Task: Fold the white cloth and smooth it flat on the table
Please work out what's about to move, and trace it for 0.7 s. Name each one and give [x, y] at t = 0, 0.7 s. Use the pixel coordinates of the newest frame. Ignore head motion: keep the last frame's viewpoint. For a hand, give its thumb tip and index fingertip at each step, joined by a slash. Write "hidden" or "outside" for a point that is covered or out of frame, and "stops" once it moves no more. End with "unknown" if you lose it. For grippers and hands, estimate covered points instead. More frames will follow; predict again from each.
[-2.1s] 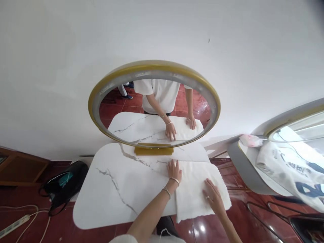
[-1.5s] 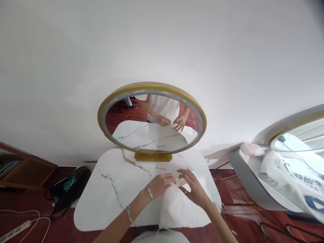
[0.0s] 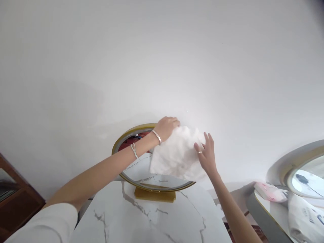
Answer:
right hand: [195, 143]/[203, 132] [194, 138]/[191, 134]

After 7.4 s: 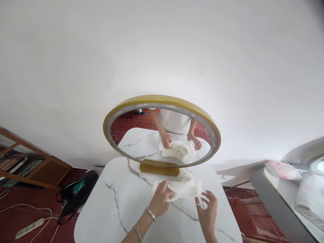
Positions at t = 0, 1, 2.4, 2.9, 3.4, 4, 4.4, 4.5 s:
white cloth: [180, 188] [174, 227] outside [192, 215] [194, 207] [197, 200] [199, 194] [201, 193]
left hand: [163, 202]/[170, 200] [150, 213]/[155, 216] [119, 242]/outside [172, 182]/[173, 175] [181, 179]/[180, 170] [184, 170]/[181, 166] [190, 166]/[187, 163] [194, 167]/[194, 162]
right hand: [196, 197]/[202, 192] [205, 231]/[206, 234] outside [223, 191]/[222, 184] [205, 184]/[202, 174] [185, 171]/[185, 165] [191, 166]/[191, 161] [195, 166]/[195, 159]

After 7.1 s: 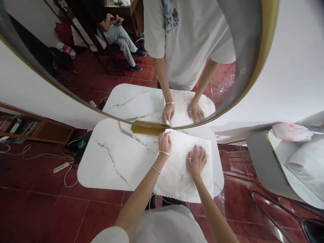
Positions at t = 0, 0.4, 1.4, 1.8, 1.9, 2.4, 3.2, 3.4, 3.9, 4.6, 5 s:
white cloth: [184, 165] [160, 159] [118, 143] [102, 173] [103, 177] [117, 155] [116, 166] [138, 167] [197, 175] [167, 175] [158, 180]
left hand: [169, 137]/[171, 133] [155, 144]/[151, 134] [112, 126]/[110, 120] [93, 162]/[89, 153] [92, 170]/[86, 161] [115, 139]/[113, 130] [108, 164]/[104, 155] [136, 158]/[130, 146] [189, 171]/[188, 158] [148, 155]/[150, 151] [138, 163]/[140, 162]
right hand: [190, 153]/[196, 145] [163, 146]/[169, 136] [116, 129]/[119, 121] [99, 170]/[99, 160] [98, 187]/[96, 172] [117, 155]/[116, 144] [113, 177]/[110, 164] [137, 166]/[136, 154] [196, 180]/[197, 167] [166, 182]/[167, 169] [147, 162]/[143, 155]

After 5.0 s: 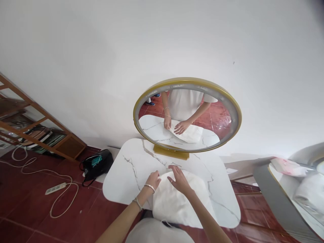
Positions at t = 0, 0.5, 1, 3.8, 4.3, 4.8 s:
white cloth: [180, 198] [168, 200] [173, 194] hidden [147, 118] [202, 96]
left hand: [159, 180]/[161, 179] [165, 179]/[163, 179] [148, 167]/[147, 169] unknown
right hand: [170, 178]/[167, 170] [176, 186]/[177, 186] [207, 200]/[209, 200] unknown

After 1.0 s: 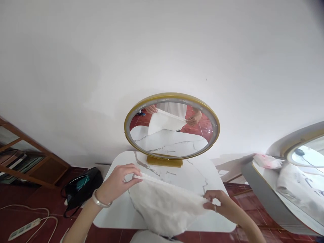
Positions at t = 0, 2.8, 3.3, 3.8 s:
white cloth: [170, 204] hidden [138, 130] [185, 107]

